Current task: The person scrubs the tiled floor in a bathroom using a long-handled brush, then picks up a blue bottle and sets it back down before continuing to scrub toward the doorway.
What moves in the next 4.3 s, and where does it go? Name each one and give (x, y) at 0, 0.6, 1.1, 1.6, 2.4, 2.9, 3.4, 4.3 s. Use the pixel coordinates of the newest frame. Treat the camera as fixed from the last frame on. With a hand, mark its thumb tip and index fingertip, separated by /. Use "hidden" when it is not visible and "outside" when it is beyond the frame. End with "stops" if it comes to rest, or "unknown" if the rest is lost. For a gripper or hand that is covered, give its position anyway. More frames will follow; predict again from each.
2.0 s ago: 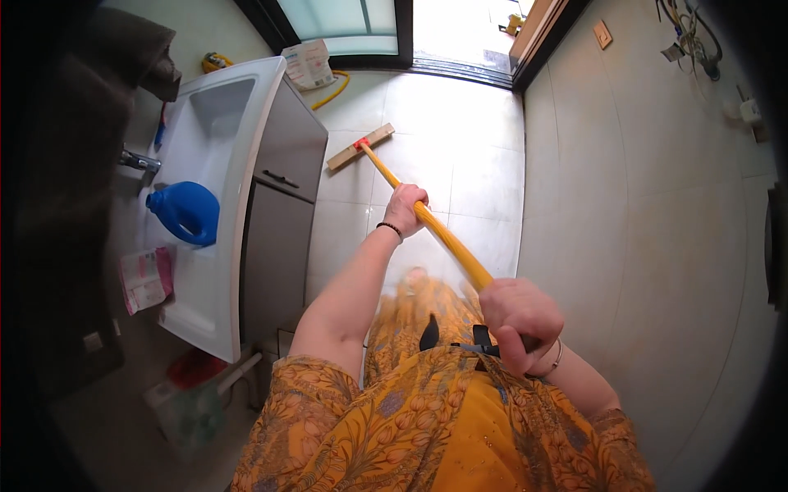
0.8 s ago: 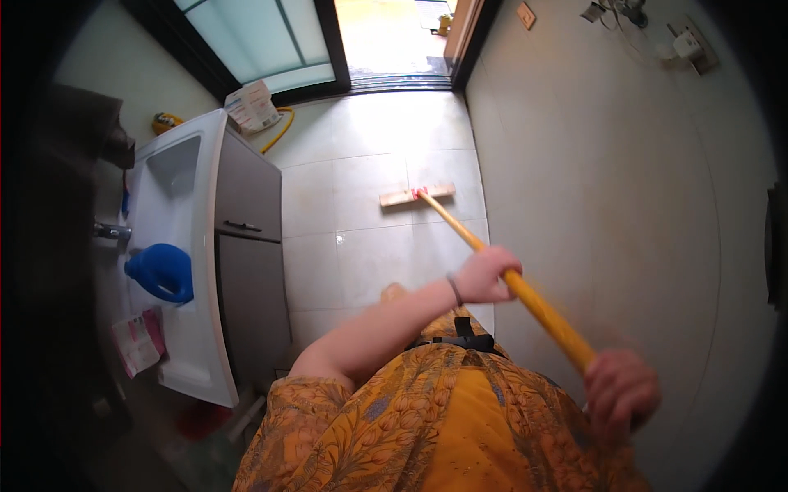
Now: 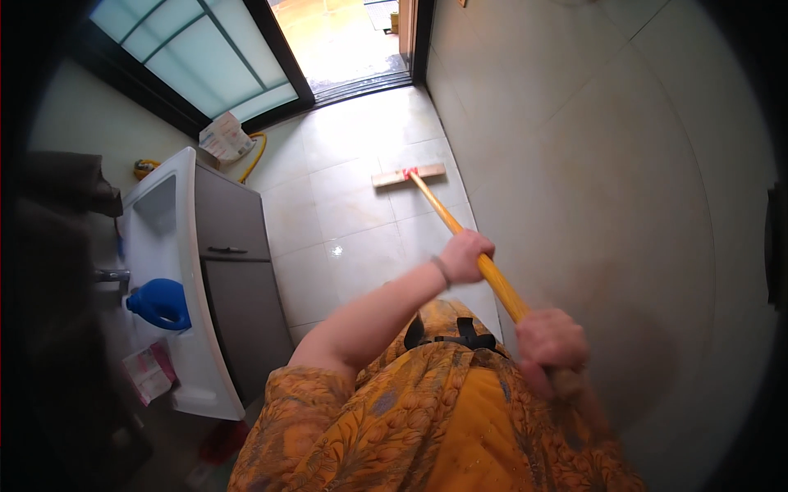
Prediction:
long-handled floor brush with yellow handle: (485, 264) (437, 252) (476, 318) (339, 283) (342, 307) (507, 324) (482, 242) (537, 294)
left hand: (491, 265)/(485, 262) (450, 254)/(442, 251) (490, 317)/(478, 312) (371, 275)/(366, 254) (368, 298)/(357, 301) (515, 319)/(510, 310) (479, 236)/(479, 232) (525, 288)/(518, 285)
right hand: (524, 362)/(545, 366) (495, 341)/(513, 347) (623, 467)/(606, 449) (433, 345)/(456, 350) (447, 358)/(460, 365) (644, 453)/(640, 449) (562, 345)/(551, 348) (626, 409)/(619, 408)

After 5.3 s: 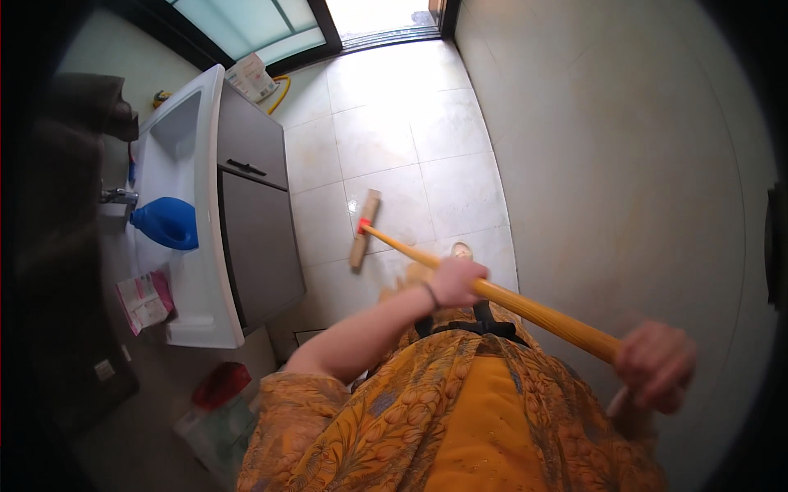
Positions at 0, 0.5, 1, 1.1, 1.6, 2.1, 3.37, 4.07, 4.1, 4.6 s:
long-handled floor brush with yellow handle: (483, 289) (398, 307) (479, 293) (497, 294) (506, 268) (550, 345) (558, 355) (572, 407) (572, 404) (458, 280)
left hand: (481, 293)/(475, 287) (429, 293)/(416, 297) (492, 290)/(479, 287) (500, 296)/(495, 289) (517, 268)/(505, 260) (547, 342)/(537, 331) (530, 339)/(530, 335) (549, 399)/(549, 391) (549, 394)/(547, 385) (441, 257)/(434, 254)
right hand: (658, 389)/(641, 404) (570, 411)/(545, 422) (631, 466)/(629, 471) outside (528, 455)/(524, 451) outside (590, 478)/(582, 477) outside outside (554, 389)/(550, 393)

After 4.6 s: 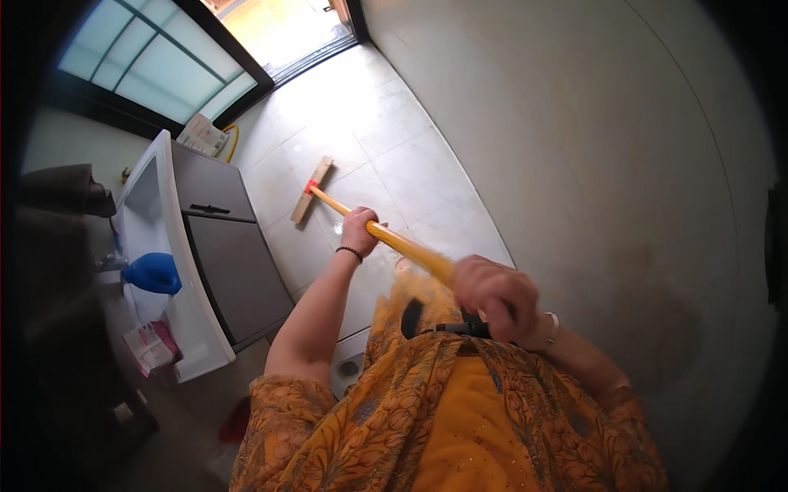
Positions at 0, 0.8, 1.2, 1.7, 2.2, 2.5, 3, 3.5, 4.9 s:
long-handled floor brush with yellow handle: (379, 231) (391, 282) (411, 282) (534, 299) (428, 328) (532, 335) (406, 351) (334, 373) (541, 403)
left hand: (386, 228)/(377, 226) (408, 284)/(403, 281) (421, 283)/(416, 280) (535, 295)/(533, 289) (432, 312)/(429, 309) (531, 324)/(529, 318) (429, 324)/(419, 324) (351, 352)/(345, 353) (534, 392)/(534, 381)
right hand: (485, 298)/(477, 303) (573, 303)/(554, 316) (583, 294)/(569, 312) (690, 421)/(683, 428) (575, 381)/(568, 395) (682, 433)/(679, 434) (560, 439)/(552, 441) (397, 398)/(386, 410) outside

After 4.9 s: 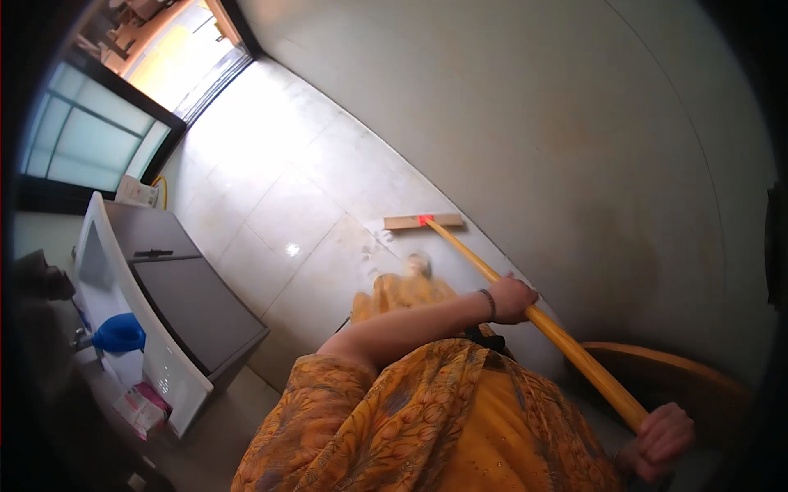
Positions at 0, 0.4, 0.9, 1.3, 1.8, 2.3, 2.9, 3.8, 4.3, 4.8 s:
long-handled floor brush with yellow handle: (534, 315) (485, 284) (528, 300) (582, 350) (491, 311) (581, 360) (492, 292) (384, 141) (287, 74) (219, 74)
left hand: (526, 315)/(521, 304) (485, 277)/(470, 275) (508, 293)/(505, 288) (564, 345)/(562, 339) (457, 301)/(456, 295) (560, 360)/(556, 352) (463, 275)/(461, 273) (405, 167)/(399, 161) (321, 108)/(316, 108) (251, 103)/(247, 106)
right hand: (657, 462)/(652, 459) (628, 429)/(622, 433) (649, 426)/(639, 425) (668, 456)/(662, 458) (616, 391)/(609, 398) (689, 432)/(685, 432) (610, 371)/(607, 378) (555, 167)/(557, 184) outside outside

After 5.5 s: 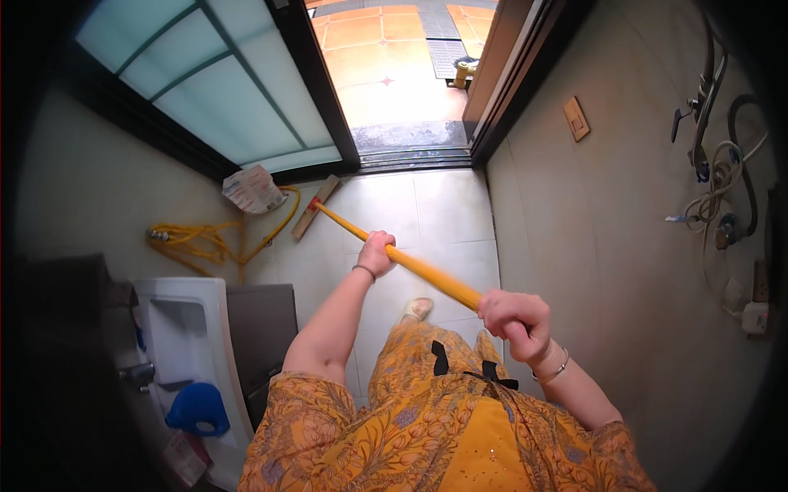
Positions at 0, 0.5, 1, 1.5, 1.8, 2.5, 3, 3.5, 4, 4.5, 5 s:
long-handled floor brush with yellow handle: (395, 253) (505, 254) (549, 303) (545, 320) (538, 257) (556, 294) (553, 289) (533, 285) (412, 237) (543, 308) (423, 242)
left hand: (395, 252)/(391, 252) (495, 260)/(491, 258) (535, 308)/(530, 304) (530, 323)/(529, 317) (519, 268)/(518, 260) (535, 300)/(534, 295) (524, 302)/(527, 293) (510, 300)/(505, 295) (398, 246)/(396, 244) (530, 329)/(533, 320) (418, 256)/(409, 254)
right hand: (507, 322)/(495, 329) (619, 346)/(610, 350) (632, 419)/(625, 419) (611, 436)/(607, 436) (602, 356)/(600, 355) (640, 400)/(647, 400) (637, 411)/(636, 411) (671, 391)/(661, 401) (525, 294)/(520, 295) (690, 426)/(685, 433) (552, 298)/(552, 303)

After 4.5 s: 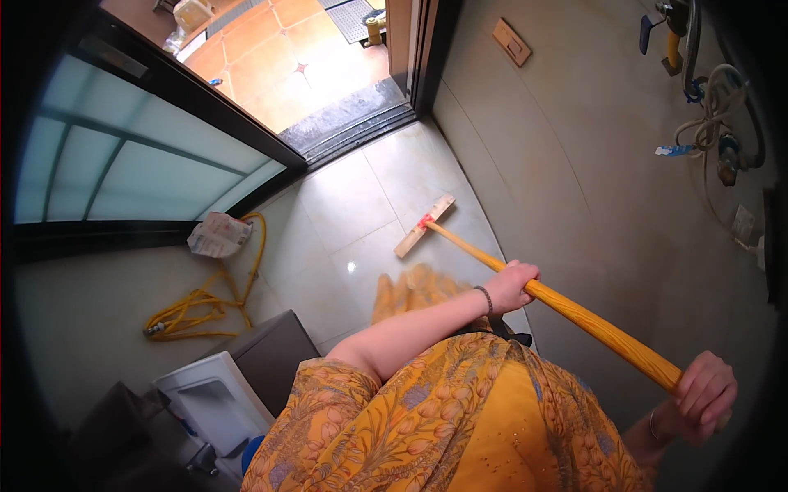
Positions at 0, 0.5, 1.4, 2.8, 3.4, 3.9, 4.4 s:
long-handled floor brush with yellow handle: (534, 288) (382, 257) (561, 327) (419, 279) (428, 340) (587, 344) (459, 367)
left hand: (529, 293)/(530, 283) (391, 252)/(380, 253) (541, 327)/(541, 320) (429, 269)/(419, 274) (419, 312)/(412, 316) (574, 327)/(572, 324) (446, 335)/(438, 339)
right hand: (702, 422)/(698, 424) (534, 315)/(533, 328) (656, 453)/(649, 455) (619, 385)/(614, 387) (572, 408)/(571, 413) (718, 407)/(709, 413) (622, 385)/(615, 393)

